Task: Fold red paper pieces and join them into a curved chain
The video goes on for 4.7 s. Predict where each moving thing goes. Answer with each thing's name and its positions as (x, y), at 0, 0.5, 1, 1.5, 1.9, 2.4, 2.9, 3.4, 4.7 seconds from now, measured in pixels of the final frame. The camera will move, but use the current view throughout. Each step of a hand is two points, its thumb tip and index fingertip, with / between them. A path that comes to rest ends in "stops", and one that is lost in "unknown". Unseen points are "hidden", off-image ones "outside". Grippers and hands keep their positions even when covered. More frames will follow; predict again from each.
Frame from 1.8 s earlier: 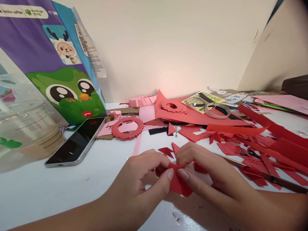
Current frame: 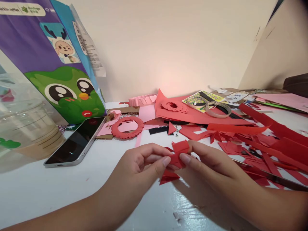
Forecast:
red paper piece folded into a triangle: (179, 155) (180, 157) (182, 156) (183, 159) (185, 170) (183, 171) (178, 159) (174, 177) (177, 170)
left hand: (174, 158)/(179, 161) (173, 156)/(175, 161) (174, 161)/(174, 178) (176, 168)/(174, 184) (179, 176)/(175, 196) (178, 178)/(169, 195) (179, 169)/(173, 185) (175, 162)/(172, 176) (174, 168)/(169, 188)
right hand: (177, 155)/(184, 170) (174, 158)/(181, 172) (173, 162)/(177, 176) (174, 167)/(179, 179) (173, 171)/(186, 191) (176, 170)/(187, 185) (178, 165)/(183, 181) (175, 170)/(185, 187) (177, 155)/(189, 175)

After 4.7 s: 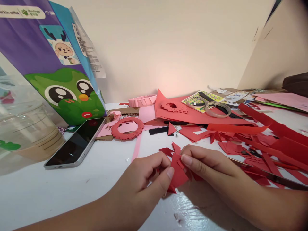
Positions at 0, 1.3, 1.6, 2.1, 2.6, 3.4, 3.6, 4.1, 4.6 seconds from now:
red paper piece folded into a triangle: (178, 171) (175, 158) (176, 157) (176, 158) (176, 162) (171, 167) (171, 170) (172, 161) (169, 166)
left hand: (174, 168)/(170, 188) (175, 164)/(175, 180) (176, 166)/(176, 181) (177, 168)/(178, 184) (180, 175)/(183, 182) (181, 175)/(176, 182) (174, 164)/(169, 181) (173, 161)/(176, 176) (174, 163)/(175, 166)
right hand: (177, 156)/(189, 175) (175, 171)/(185, 161) (176, 165)/(179, 178) (175, 167)/(178, 184) (176, 168)/(182, 186) (177, 163)/(182, 177) (178, 167)/(183, 179) (178, 159)/(178, 162) (184, 164)/(180, 170)

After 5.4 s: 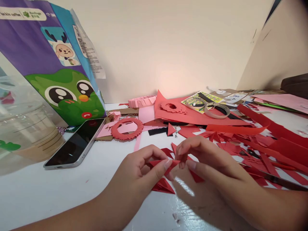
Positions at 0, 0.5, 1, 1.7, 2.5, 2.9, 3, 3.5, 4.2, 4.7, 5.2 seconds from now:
red paper piece folded into a triangle: (168, 166) (167, 168) (173, 166) (174, 169) (175, 175) (173, 172) (174, 170) (174, 165) (174, 160) (179, 162) (179, 162)
left hand: (176, 158)/(173, 171) (177, 164)/(175, 175) (175, 161)/(175, 173) (174, 163)/(176, 179) (176, 171)/(175, 186) (174, 172)/(186, 184) (176, 173)/(188, 183) (177, 166)/(177, 170) (173, 158)/(172, 175) (177, 162)/(175, 179) (174, 157)/(176, 182)
right hand: (184, 160)/(178, 162) (173, 165)/(177, 180) (176, 160)/(190, 178) (175, 165)/(189, 180) (176, 179)/(180, 184) (174, 169)/(180, 176) (174, 167)/(181, 174) (175, 168)/(176, 171) (175, 163)/(173, 158) (175, 167)/(170, 160) (178, 167)/(173, 163)

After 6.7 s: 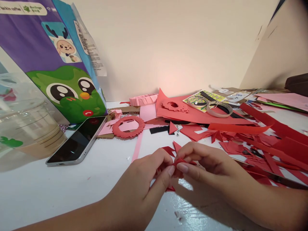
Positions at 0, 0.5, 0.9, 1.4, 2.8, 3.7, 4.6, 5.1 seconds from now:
red paper piece folded into a triangle: (178, 166) (179, 172) (179, 175) (176, 173) (164, 154) stops
small red paper rectangle: hidden hidden hidden hidden (190, 130) (176, 145) (165, 146) (172, 154)
left hand: (174, 164)/(172, 180) (178, 170)/(174, 194) (182, 177)/(172, 199) (178, 173)/(169, 199) (152, 143)/(152, 167) (156, 151)/(164, 156) (158, 141)/(157, 156) (168, 151)/(170, 158)
right hand: (174, 165)/(176, 169) (176, 165)/(188, 185) (179, 169)/(186, 184) (179, 169)/(183, 183) (195, 128)/(186, 135) (176, 152)/(172, 148) (176, 152)/(168, 141) (179, 158)/(167, 151)

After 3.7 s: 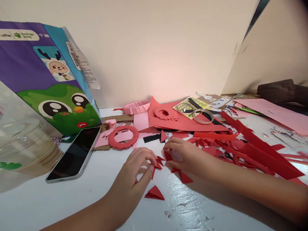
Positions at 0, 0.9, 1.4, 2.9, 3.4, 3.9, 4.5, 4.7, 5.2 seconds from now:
small red paper rectangle: (167, 155) (158, 162) (163, 170) (166, 174) (166, 175) (166, 177) stops
left hand: (151, 165)/(157, 169) (152, 158)/(151, 171) (160, 168)/(161, 173) (158, 177)/(168, 176) (156, 177)/(166, 176) (158, 180)/(168, 178) (159, 180)/(172, 177) (159, 177)/(169, 177) (160, 180)/(165, 179)
right hand: (168, 161)/(164, 157) (166, 167)/(160, 160) (168, 173)/(159, 170) (178, 174)/(175, 177) (177, 178)/(174, 182) (178, 177)/(175, 183) (173, 177)/(173, 178) (175, 176)/(174, 178) (179, 183)/(177, 188)

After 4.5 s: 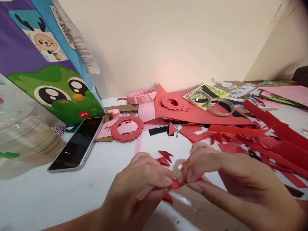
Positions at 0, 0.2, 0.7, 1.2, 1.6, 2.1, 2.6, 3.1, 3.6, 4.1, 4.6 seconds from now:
left hand: (166, 184)/(188, 187) (166, 181)/(182, 185) (168, 184)/(175, 186) (169, 189)/(179, 194) (169, 190)/(178, 194) (166, 182)/(182, 184) (167, 186)/(185, 191) (170, 191)/(189, 189) (173, 188)/(192, 186) (171, 186)/(186, 184) (170, 188)/(190, 185)
right hand: (186, 183)/(188, 187) (188, 182)/(189, 187) (194, 192)/(193, 202) (197, 191)/(194, 210) (191, 189)/(191, 207) (187, 186)/(191, 193) (187, 182)/(192, 189) (195, 184)/(188, 196) (210, 202)/(189, 198) (211, 206)/(193, 212) (202, 195)/(182, 193)

